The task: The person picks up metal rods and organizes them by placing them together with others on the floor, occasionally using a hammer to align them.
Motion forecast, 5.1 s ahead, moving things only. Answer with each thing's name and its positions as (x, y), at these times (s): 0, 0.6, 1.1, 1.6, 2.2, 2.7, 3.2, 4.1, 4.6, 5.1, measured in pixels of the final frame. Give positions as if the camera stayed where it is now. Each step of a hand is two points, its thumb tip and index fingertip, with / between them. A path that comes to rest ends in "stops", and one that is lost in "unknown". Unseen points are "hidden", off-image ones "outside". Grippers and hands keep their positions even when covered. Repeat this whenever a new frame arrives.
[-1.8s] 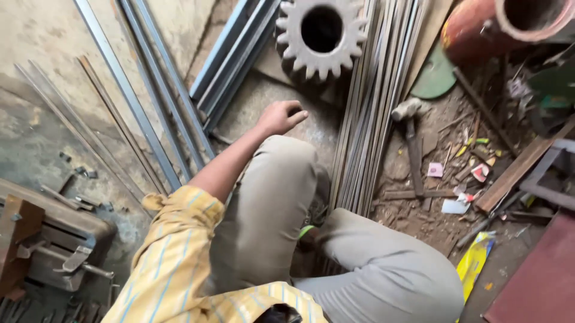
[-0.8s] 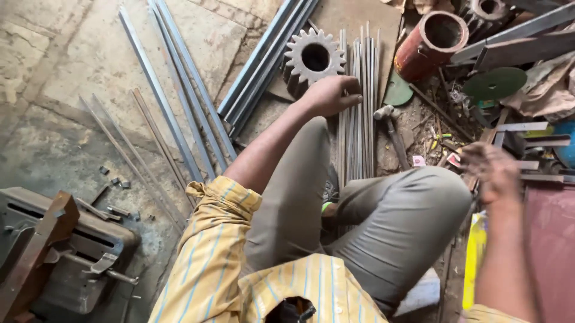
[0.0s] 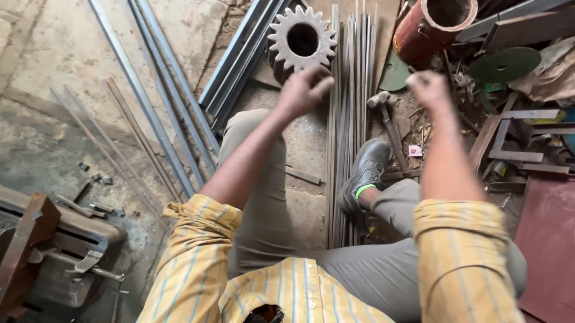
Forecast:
metal-handled hammer: (390, 130) (385, 127) (382, 136) (403, 122) (408, 112) (404, 100) (399, 100) (395, 94) stops
left hand: (332, 82)/(329, 76) (367, 112)/(363, 105) (364, 119)/(360, 112) (362, 113)/(356, 107) (357, 120)/(349, 116) (352, 122)/(347, 115) (351, 123)/(347, 114) (344, 132)/(342, 121) stops
right hand: (410, 82)/(412, 77) (389, 139)/(399, 138) (384, 154)/(396, 151) (417, 138)/(420, 138) (439, 95)/(444, 100) (420, 70)/(425, 71) (409, 81)/(417, 80) (399, 85)/(405, 75) (398, 85)/(405, 76) (396, 88)/(403, 80)

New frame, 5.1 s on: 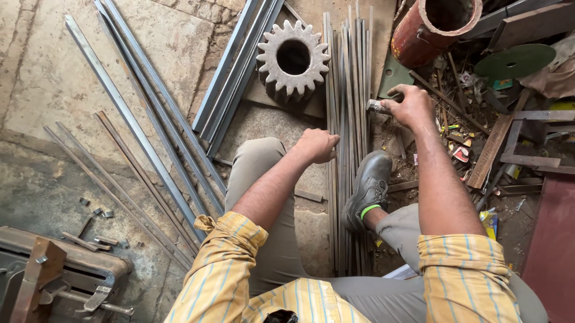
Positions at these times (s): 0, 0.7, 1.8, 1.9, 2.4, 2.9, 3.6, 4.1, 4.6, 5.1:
metal-handled hammer: (384, 107) (382, 106) (369, 143) (371, 141) (375, 75) (338, 108) (323, 146) (325, 138) (313, 134) (308, 131)
left hand: (335, 155)/(331, 143) (336, 153)/(334, 137) (314, 135)/(311, 106) (313, 135)/(311, 107) (313, 135)/(310, 111) (313, 138)/(309, 116) (310, 136)/(305, 117) (311, 137)/(306, 120) (308, 129)/(306, 119) (297, 108)/(296, 80)
right hand: (383, 105)/(390, 95) (384, 104)/(391, 94) (358, 153)/(356, 158) (358, 147)/(357, 156) (358, 122)/(353, 129) (334, 143)/(342, 145) (321, 181)/(332, 174) (333, 153)/(338, 145) (310, 128)/(311, 125) (312, 121)/(313, 116)

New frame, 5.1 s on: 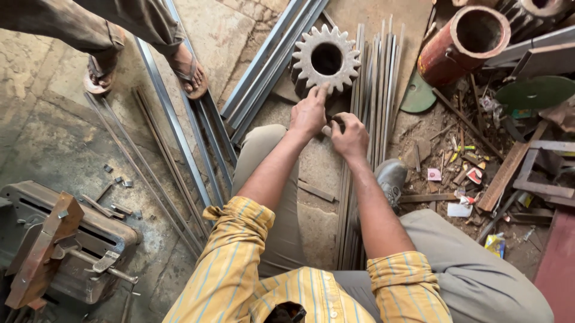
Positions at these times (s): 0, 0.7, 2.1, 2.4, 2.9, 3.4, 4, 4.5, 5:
metal-handled hammer: (330, 131) (332, 131) (326, 130) (328, 130) (324, 129) (328, 127) (331, 127) (354, 128) hidden
blue-grey steel angle bar: (199, 104) (199, 104) (146, 76) (185, 73) (313, 31) (301, 29) (347, 19) outside outside
left hand: (322, 107)/(326, 80) (211, 140)/(199, 137) (196, 164)/(187, 172) (212, 177)/(204, 182) (280, 114)/(274, 95) (271, 110)/(260, 91) (335, 60)/(349, 66) (389, 19)/(426, 2) (385, 18)/(424, 19)
right hand: (336, 122)/(337, 117) (341, 123)/(345, 121) (340, 120)/(341, 117) (342, 124)/(342, 120) (335, 118)/(333, 115) (341, 119)/(338, 116) (346, 115)/(345, 115) (365, 109)/(364, 109) (341, 117)/(350, 122)

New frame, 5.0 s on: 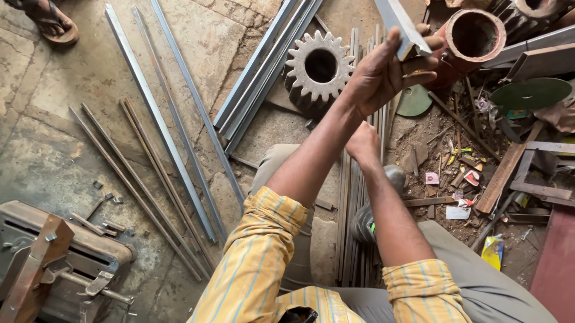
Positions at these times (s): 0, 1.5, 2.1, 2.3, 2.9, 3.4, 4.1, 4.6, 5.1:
metal-handled hammer: hidden (344, 129) (355, 148) (351, 159) (522, 28) (427, 1) (336, 103) (353, 110) (348, 85)
blue-grey steel angle bar: (394, 13) (341, 55) (318, 57) (321, 54) (335, 45) (326, 48) (317, 54) (335, 46) (398, 18)
left hand: (386, 33)/(425, 33) (339, 72)/(347, 81) (278, 128)/(274, 112) (280, 122)/(281, 108) (292, 112)/(291, 104) (275, 121)/(273, 116) (280, 140)/(270, 135) (312, 94)/(333, 101) (398, 49)/(430, 37)
right hand: (340, 129)/(349, 132) (359, 115)/(362, 112) (369, 169)/(371, 170) (360, 170)/(356, 180) (504, 58)/(479, 51) (420, 30)/(402, 49) (349, 131)/(357, 137) (361, 136)/(369, 142) (360, 139)/(366, 145)

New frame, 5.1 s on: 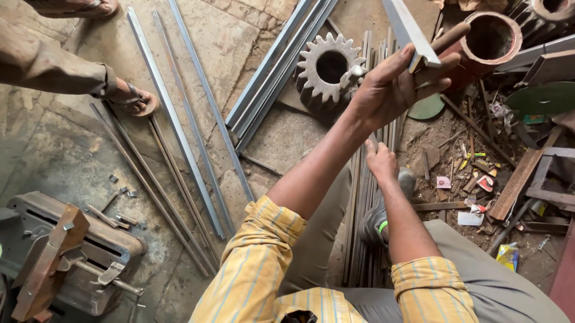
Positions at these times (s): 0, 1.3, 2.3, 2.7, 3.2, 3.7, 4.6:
metal-handled hammer: (358, 90) (365, 121) (366, 157) stops
blue-grey steel angle bar: (404, 20) (336, 54) (352, 46) (352, 46) (352, 46) (340, 49) (324, 80)
left hand: (405, 51)/(436, 40) (309, 119)/(301, 106) outside outside (257, 31)/(265, 37) (314, 109)/(301, 93) (436, 298)/(427, 278)
right hand: (369, 143)/(375, 149) (357, 161)/(365, 163) (270, 176)/(279, 154) (269, 175)/(265, 169) (266, 225)/(262, 222) (333, 104)/(335, 73) (375, 84)/(384, 71)

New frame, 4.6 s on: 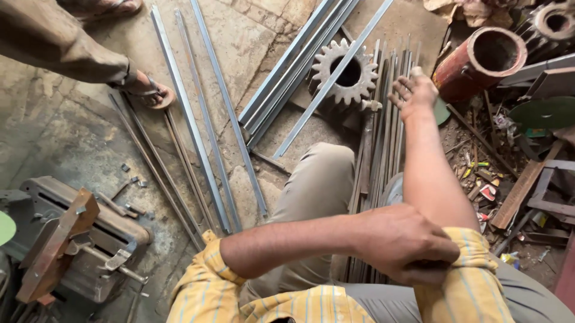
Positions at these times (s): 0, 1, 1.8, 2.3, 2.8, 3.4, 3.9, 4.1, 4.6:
metal-handled hammer: (367, 144) (369, 124) (368, 70) (368, 68) (365, 78) (367, 82) (369, 85) (370, 85) (369, 77)
blue-grey steel angle bar: (334, 76) (345, 53) (395, 28) (406, 21) (415, 21) (380, 47) (346, 49) (354, 40) (358, 35)
left hand: (439, 278)/(431, 259) (304, 126)/(299, 110) (394, 59)/(414, 54) (405, 49)/(430, 36) (413, 35)/(432, 57) (378, 48)/(385, 65) (311, 112)/(299, 112) (320, 91)/(306, 98) (324, 85)/(312, 88)
right hand: (383, 83)/(393, 71) (362, 159)/(361, 150) (369, 125)/(375, 121) (373, 122)/(383, 118) (369, 123)/(380, 129) (374, 117)/(379, 109) (371, 119)/(379, 111) (371, 120)/(380, 112) (368, 117)/(367, 125)

